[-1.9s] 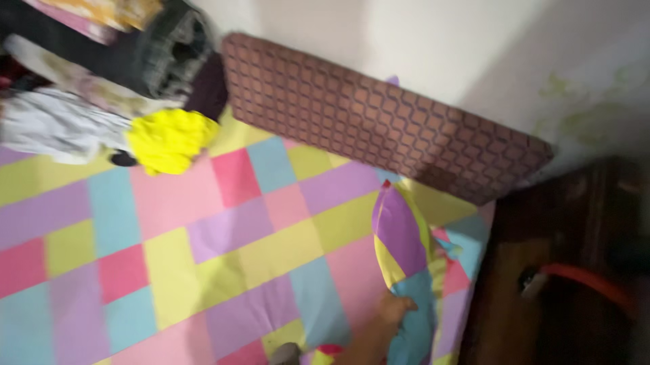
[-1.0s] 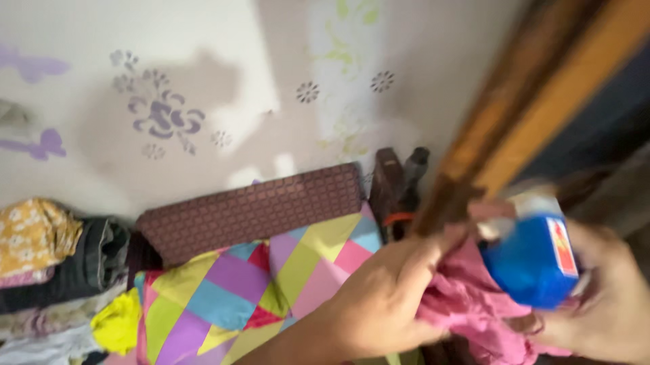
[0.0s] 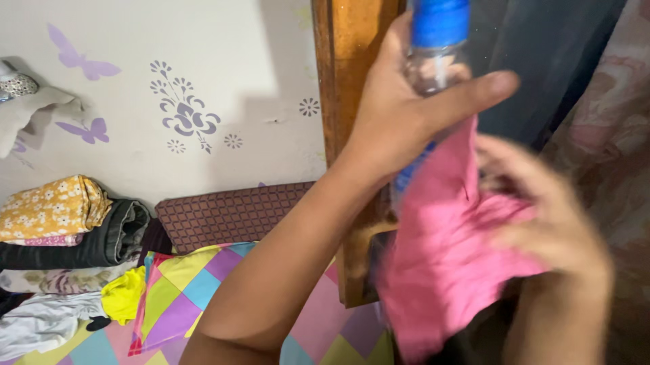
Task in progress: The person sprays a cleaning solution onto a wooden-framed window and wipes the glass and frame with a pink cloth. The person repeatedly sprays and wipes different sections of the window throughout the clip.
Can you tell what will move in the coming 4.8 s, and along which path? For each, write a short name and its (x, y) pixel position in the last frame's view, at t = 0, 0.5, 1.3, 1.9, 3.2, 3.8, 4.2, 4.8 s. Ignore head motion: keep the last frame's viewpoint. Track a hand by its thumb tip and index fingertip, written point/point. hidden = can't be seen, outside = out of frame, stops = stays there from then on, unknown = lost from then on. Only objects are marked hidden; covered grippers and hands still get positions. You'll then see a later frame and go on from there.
spray bottle with blue nozzle: (432, 101) (402, 125) (416, 127) (421, 85) (403, 115) (398, 100) (393, 120) (389, 141)
pink cloth: (452, 248) (544, 80) outside outside outside outside outside (450, 132)
left hand: (505, 89)/(458, 27) (459, 80)/(433, 48) (481, 58)/(459, 43) (494, 7)/(454, 18) (470, 57)/(447, 55) (449, 52)/(442, 28) (434, 92)/(435, 61) (429, 119)/(431, 87)
right hand: (456, 239)/(448, 189) (566, 49)/(569, 31) outside outside outside (485, 6)/outside (488, 23)/(493, 9) (436, 154)/(438, 148)

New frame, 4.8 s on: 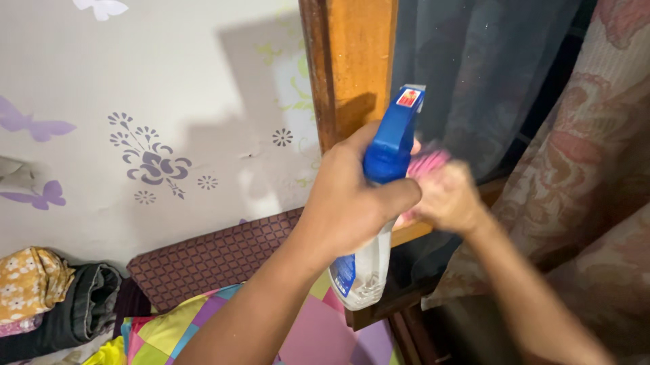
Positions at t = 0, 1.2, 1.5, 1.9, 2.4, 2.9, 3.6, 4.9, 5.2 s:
spray bottle with blue nozzle: (376, 208) (373, 228) (371, 226) (377, 236) (374, 249) (378, 262) (380, 268) (348, 268) (356, 269)
pink cloth: (427, 167) (427, 146) (534, 146) (488, 173) (445, 194) (525, 158) (419, 198) (518, 169) (387, 214)
left hand: (414, 186)/(411, 149) (406, 210)/(407, 171) (406, 214)/(404, 176) (409, 222)/(409, 188) (404, 235)/(404, 204) (409, 235)/(395, 224) (406, 240)/(390, 233) (370, 252)/(360, 230) (381, 254)/(372, 231)
right hand: (416, 190)/(417, 184) (458, 157)/(469, 145) (507, 150)/(515, 140) (479, 174)/(472, 181) (447, 211)/(442, 198) (524, 169)/(525, 159) (430, 210)/(431, 202) (504, 174)/(506, 178) (383, 233)/(387, 216)

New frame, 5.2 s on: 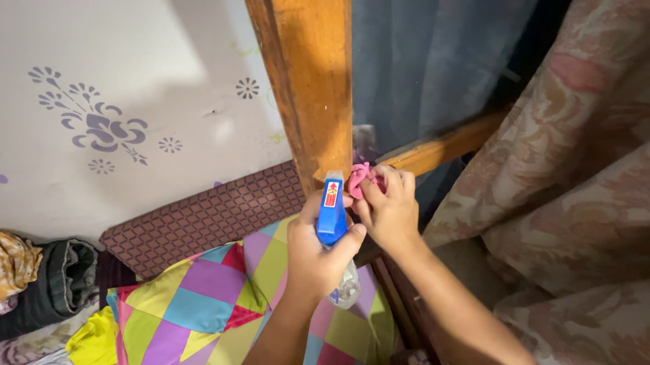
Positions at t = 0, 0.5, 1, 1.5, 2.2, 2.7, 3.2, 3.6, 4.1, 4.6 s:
spray bottle with blue nozzle: (335, 245) (313, 251) (293, 265) (246, 241) (229, 106) (270, 132) (268, 225) (263, 224) (253, 251) (226, 265)
pink cloth: (363, 180) (358, 165) outside (342, 177) (335, 186) (343, 153) outside (343, 183) (287, 195) outside
wooden-framed glass window panel: (406, 81) (389, 80) (339, 78) (347, 68) (388, 61) (431, 75) (421, 88) (344, 56) (344, 56) (377, 82)
left hand: (360, 227)/(348, 204) (334, 233)/(322, 214) (316, 246)/(305, 224) (275, 224)/(274, 205) (270, 36)/(263, 52) (307, 58)/(297, 51) (313, 196)/(303, 159) (306, 208)/(300, 175) (234, 190)/(256, 131) (242, 243)/(256, 193)
right hand: (360, 201)/(363, 183) (357, 187)/(362, 170) (314, 53)/(317, 36) (326, 194)/(328, 181) (340, 201)/(334, 184) (342, 170)/(337, 154) outside (345, 193)/(338, 158) (301, 239)/(310, 162) outside

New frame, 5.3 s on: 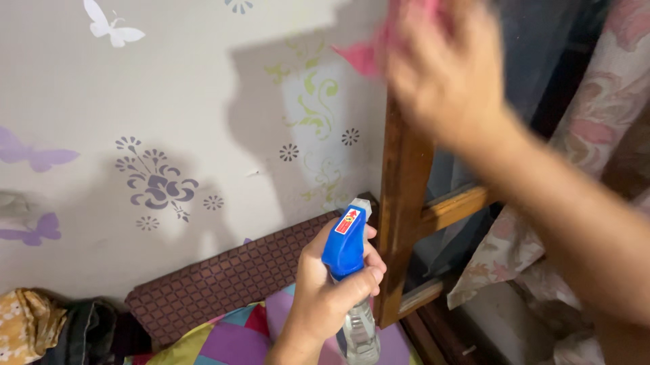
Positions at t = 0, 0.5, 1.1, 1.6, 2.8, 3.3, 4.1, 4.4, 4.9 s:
spray bottle with blue nozzle: (351, 284) (340, 285) (366, 289) (377, 287) (372, 280) (399, 282) (381, 301) (379, 301) (367, 307)
pink cloth: (391, 41) (434, 208) (436, 154) (453, 17) outside (533, 163) (548, 158) (477, 193) (443, 214)
wooden-framed glass window panel: (467, 132) (480, 118) (477, 118) (476, 118) (477, 129) (453, 138) (464, 139) (465, 141) (479, 137)
left hand: (375, 273)/(370, 232) (363, 274)/(356, 237) (391, 281)/(385, 246) (405, 284)/(396, 250) (401, 298)/(393, 261) (426, 290)/(418, 252) (406, 307)/(396, 268) (402, 303)/(393, 266) (392, 309)/(389, 277)
right hand: (400, 91)/(388, 68) (443, 210)/(444, 191) (420, 174)/(425, 161) (429, 68)/(429, 50) (615, 29)/outside (527, 175)/(536, 155) (529, 176)/(529, 167) (477, 209)/(482, 203) (433, 235)/(442, 203)

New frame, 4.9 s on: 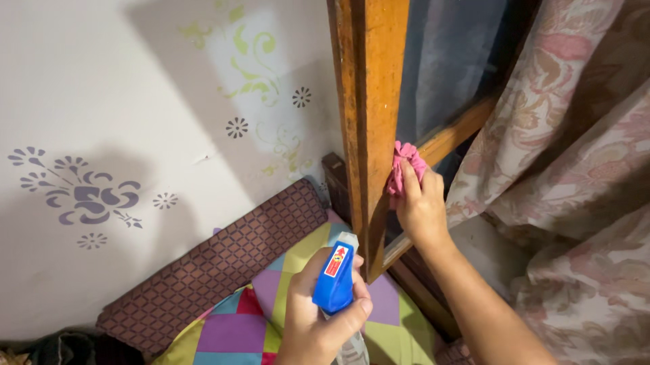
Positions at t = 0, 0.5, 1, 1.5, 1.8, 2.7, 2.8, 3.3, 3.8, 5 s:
spray bottle with blue nozzle: (340, 304) (426, 279) (479, 203) (493, 184) (498, 184) (510, 167) (509, 164) (508, 161) (506, 168) (462, 205)
pink cloth: (405, 168) (509, 105) (526, 118) (524, 181) (557, 163) (519, 168) (521, 163) (521, 165) (524, 151) (499, 200)
wooden-framed glass window panel: (432, 76) (447, 80) (453, 85) (460, 85) stops
floral curtain: (564, 152) (564, 152) outside outside outside outside outside outside outside (583, 124)
left hand: (367, 301)/(358, 263) (453, 253)/(434, 231) (507, 165)/(476, 160) (523, 147)/(489, 144) (533, 147)/(498, 144) (536, 130)/(510, 131) (534, 126)/(508, 125) (530, 131)/(510, 130) (532, 134)/(500, 130) (475, 205)/(470, 192)
right hand: (397, 192)/(402, 157) (517, 94)/(507, 91) (534, 120)/(537, 95) (542, 185)/(530, 153) (564, 161)/(562, 126) (530, 155)/(531, 134) (535, 153)/(535, 134) (539, 158)/(538, 129) (534, 149)/(517, 140) (484, 125)/(488, 116)

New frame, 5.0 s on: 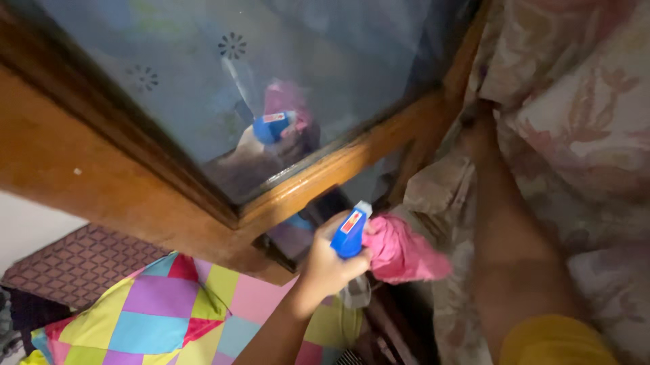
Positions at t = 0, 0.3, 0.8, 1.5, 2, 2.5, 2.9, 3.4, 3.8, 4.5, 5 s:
spray bottle with blue nozzle: (351, 248) (344, 255) (344, 257) (340, 264) (341, 264) (370, 245) (410, 212) (372, 262) (299, 332) (280, 355) (261, 339)
pink cloth: (403, 251) (397, 258) (397, 263) (392, 269) (392, 267) (430, 219) (496, 249) (468, 114) (360, 147) (321, 174) (436, 107)
floral curtain: (564, 152) (551, 157) (547, 166) (544, 155) (547, 137) (634, 163) stops
left hand: (369, 251)/(368, 231) (358, 260)/(358, 242) (357, 269)/(360, 247) (354, 274)/(356, 253) (355, 272)/(355, 253) (396, 219)/(380, 202) (456, 163)/(420, 155) (404, 229)/(375, 210) (324, 308)/(303, 290) (311, 350)/(294, 320) (289, 336)/(274, 312)
right hand: (459, 112)/(469, 100) (449, 151)/(455, 143) (467, 141)/(478, 135) (459, 140)/(470, 130) (435, 146)/(437, 133) (429, 211)/(442, 174) (549, 243)/(535, 214) (483, 112)/(499, 97) (363, 167)/(362, 137) (343, 192)/(336, 169) (436, 109)/(439, 89)

